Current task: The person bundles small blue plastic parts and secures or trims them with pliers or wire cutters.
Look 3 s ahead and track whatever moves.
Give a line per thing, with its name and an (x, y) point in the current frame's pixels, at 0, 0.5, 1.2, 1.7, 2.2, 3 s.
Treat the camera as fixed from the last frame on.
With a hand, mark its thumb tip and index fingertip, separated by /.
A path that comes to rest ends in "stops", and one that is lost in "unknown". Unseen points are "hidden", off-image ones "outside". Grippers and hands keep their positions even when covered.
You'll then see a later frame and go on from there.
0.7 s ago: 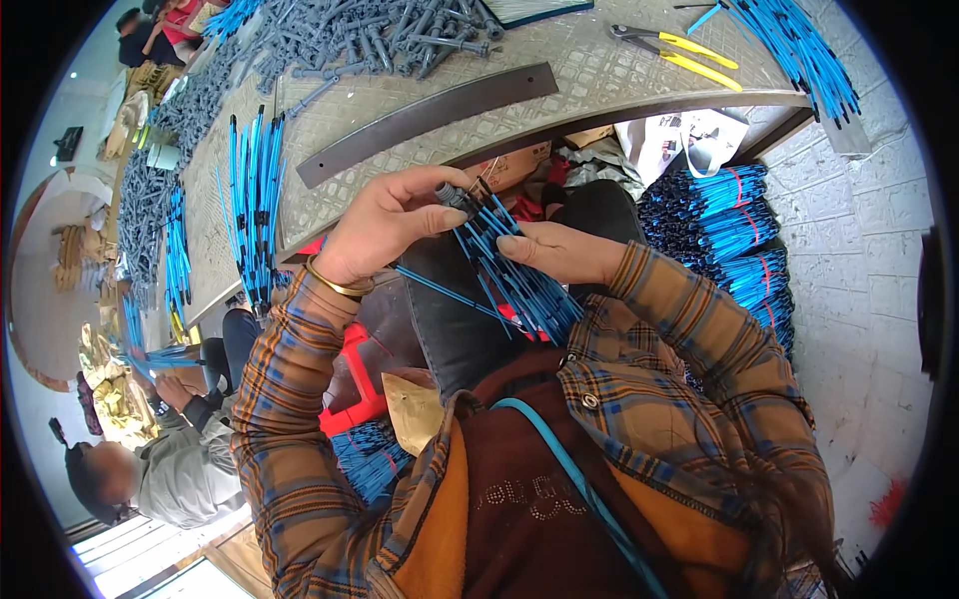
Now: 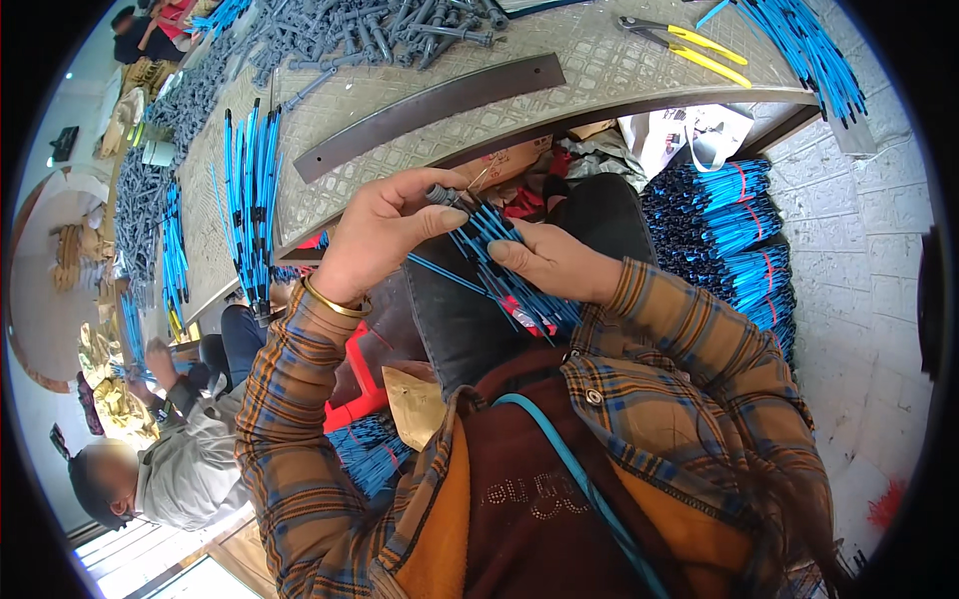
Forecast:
bundle of blue ribs with gray hub: (498, 259) (490, 253) (489, 267) (481, 269) (476, 279) (467, 307)
left hand: (459, 216)/(464, 186) (452, 216)/(459, 187) (456, 212)/(458, 192) (434, 211)/(452, 201) (417, 222)/(446, 210) (396, 272)/(397, 273)
right hand: (493, 247)/(496, 250) (487, 252)/(497, 238) (487, 243)/(483, 232) (484, 245)/(489, 229) (475, 256)/(480, 244) (508, 233)/(504, 219)

